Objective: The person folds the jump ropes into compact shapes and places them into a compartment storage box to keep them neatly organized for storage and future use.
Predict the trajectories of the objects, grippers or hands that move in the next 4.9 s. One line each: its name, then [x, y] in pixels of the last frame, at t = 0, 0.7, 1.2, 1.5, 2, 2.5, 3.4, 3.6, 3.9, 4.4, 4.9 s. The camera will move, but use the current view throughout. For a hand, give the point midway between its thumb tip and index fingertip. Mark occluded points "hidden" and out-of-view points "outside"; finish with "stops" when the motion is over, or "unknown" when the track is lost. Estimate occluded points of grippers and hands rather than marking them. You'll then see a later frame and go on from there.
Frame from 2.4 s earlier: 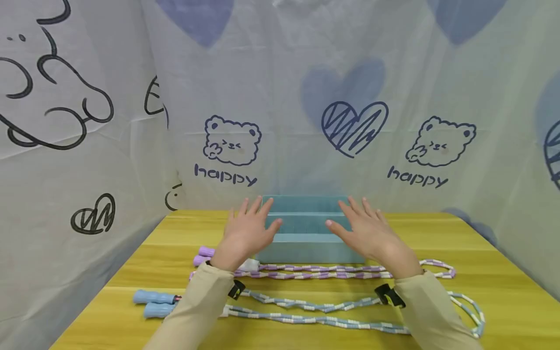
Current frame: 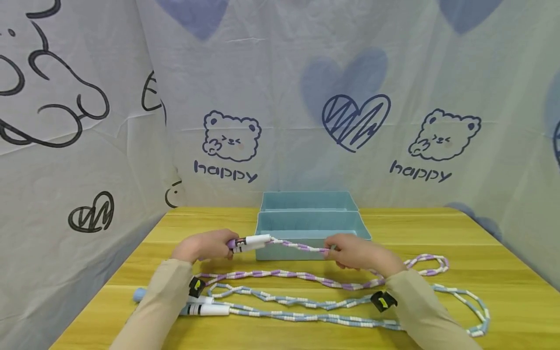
purple and white beaded jump rope: [304, 248] [326, 216] [342, 178] [336, 167] [321, 191] [330, 212] [325, 226] [320, 233] [316, 228] [317, 225] [314, 218]
left hand: [237, 250] [245, 211] [272, 198] [281, 186] [308, 198] [318, 213] [310, 236] [308, 242] [304, 243] [303, 236] [302, 229]
right hand: [321, 253] [355, 232] [370, 197] [369, 186] [335, 196] [316, 209] [335, 210] [330, 213] [331, 218] [339, 231] [341, 225]

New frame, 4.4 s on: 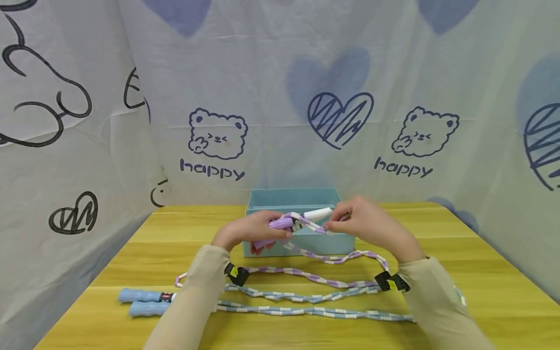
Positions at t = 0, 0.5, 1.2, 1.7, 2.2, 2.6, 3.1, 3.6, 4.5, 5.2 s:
purple and white beaded jump rope: [297, 223] [296, 216] [298, 214] [297, 212] [291, 219] [294, 225] [297, 228] [303, 235] [304, 243] [308, 241]
left hand: [289, 232] [288, 226] [289, 225] [289, 222] [280, 225] [288, 234] [302, 230] [294, 236] [289, 242] [295, 237]
right hand: [322, 227] [325, 221] [301, 233] [299, 246] [305, 265] [297, 233] [291, 228] [328, 214] [332, 191] [344, 194]

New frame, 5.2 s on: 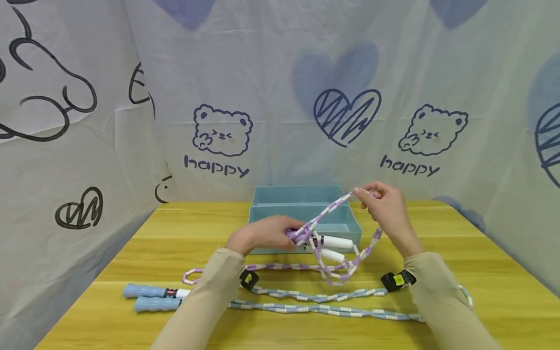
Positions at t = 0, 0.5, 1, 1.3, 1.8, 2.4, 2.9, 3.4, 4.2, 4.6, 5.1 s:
purple and white beaded jump rope: [313, 240] [311, 232] [313, 233] [308, 229] [297, 219] [295, 203] [293, 206] [294, 204] [296, 212] [298, 220] [300, 223]
left hand: [300, 235] [299, 226] [299, 231] [295, 228] [282, 218] [283, 202] [283, 206] [288, 202] [288, 215] [294, 223] [297, 227]
right hand: [350, 192] [350, 196] [347, 203] [344, 207] [335, 218] [322, 233] [311, 246] [308, 251] [296, 244] [303, 229] [300, 227]

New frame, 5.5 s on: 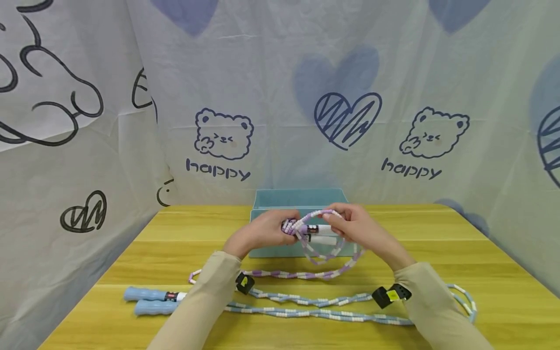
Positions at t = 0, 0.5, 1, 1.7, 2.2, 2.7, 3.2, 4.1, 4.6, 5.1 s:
purple and white beaded jump rope: [308, 232] [309, 236] [311, 238] [311, 245] [314, 246] [313, 236] [307, 229] [289, 199] [291, 198] [294, 205]
left hand: [296, 232] [295, 237] [294, 238] [303, 237] [309, 239] [306, 235] [296, 229] [284, 198] [285, 197] [289, 205]
right hand: [317, 216] [328, 218] [338, 208] [347, 207] [354, 207] [349, 200] [346, 205] [332, 230] [321, 258] [320, 251]

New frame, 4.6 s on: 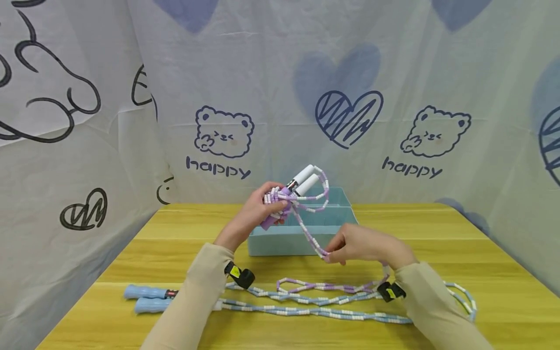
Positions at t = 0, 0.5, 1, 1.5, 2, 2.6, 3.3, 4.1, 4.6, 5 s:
purple and white beaded jump rope: [291, 197] [294, 204] [305, 214] [310, 226] [313, 230] [311, 228] [307, 229] [313, 237] [315, 235] [318, 234]
left hand: [285, 196] [290, 204] [302, 214] [310, 224] [317, 234] [306, 229] [296, 230] [306, 235] [310, 221] [314, 223]
right hand: [322, 258] [320, 250] [317, 229] [315, 216] [312, 209] [317, 211] [337, 203] [354, 194] [358, 193] [358, 203]

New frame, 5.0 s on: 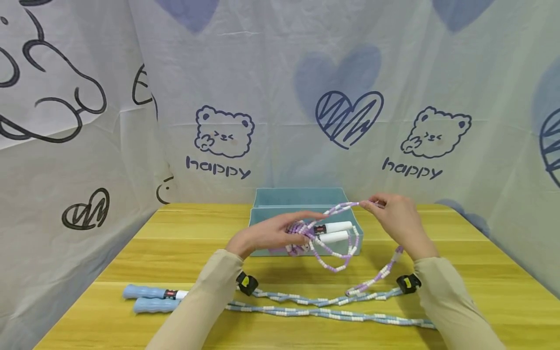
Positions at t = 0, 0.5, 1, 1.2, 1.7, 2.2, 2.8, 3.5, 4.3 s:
purple and white beaded jump rope: [317, 235] [310, 224] [303, 209] [297, 205] [294, 197] [299, 204] [312, 224] [313, 229] [315, 234]
left hand: [313, 225] [307, 219] [300, 201] [295, 197] [288, 194] [292, 202] [307, 226] [310, 230] [307, 235]
right hand: [357, 204] [358, 207] [354, 213] [345, 221] [334, 233] [317, 242] [317, 217] [318, 209] [348, 203]

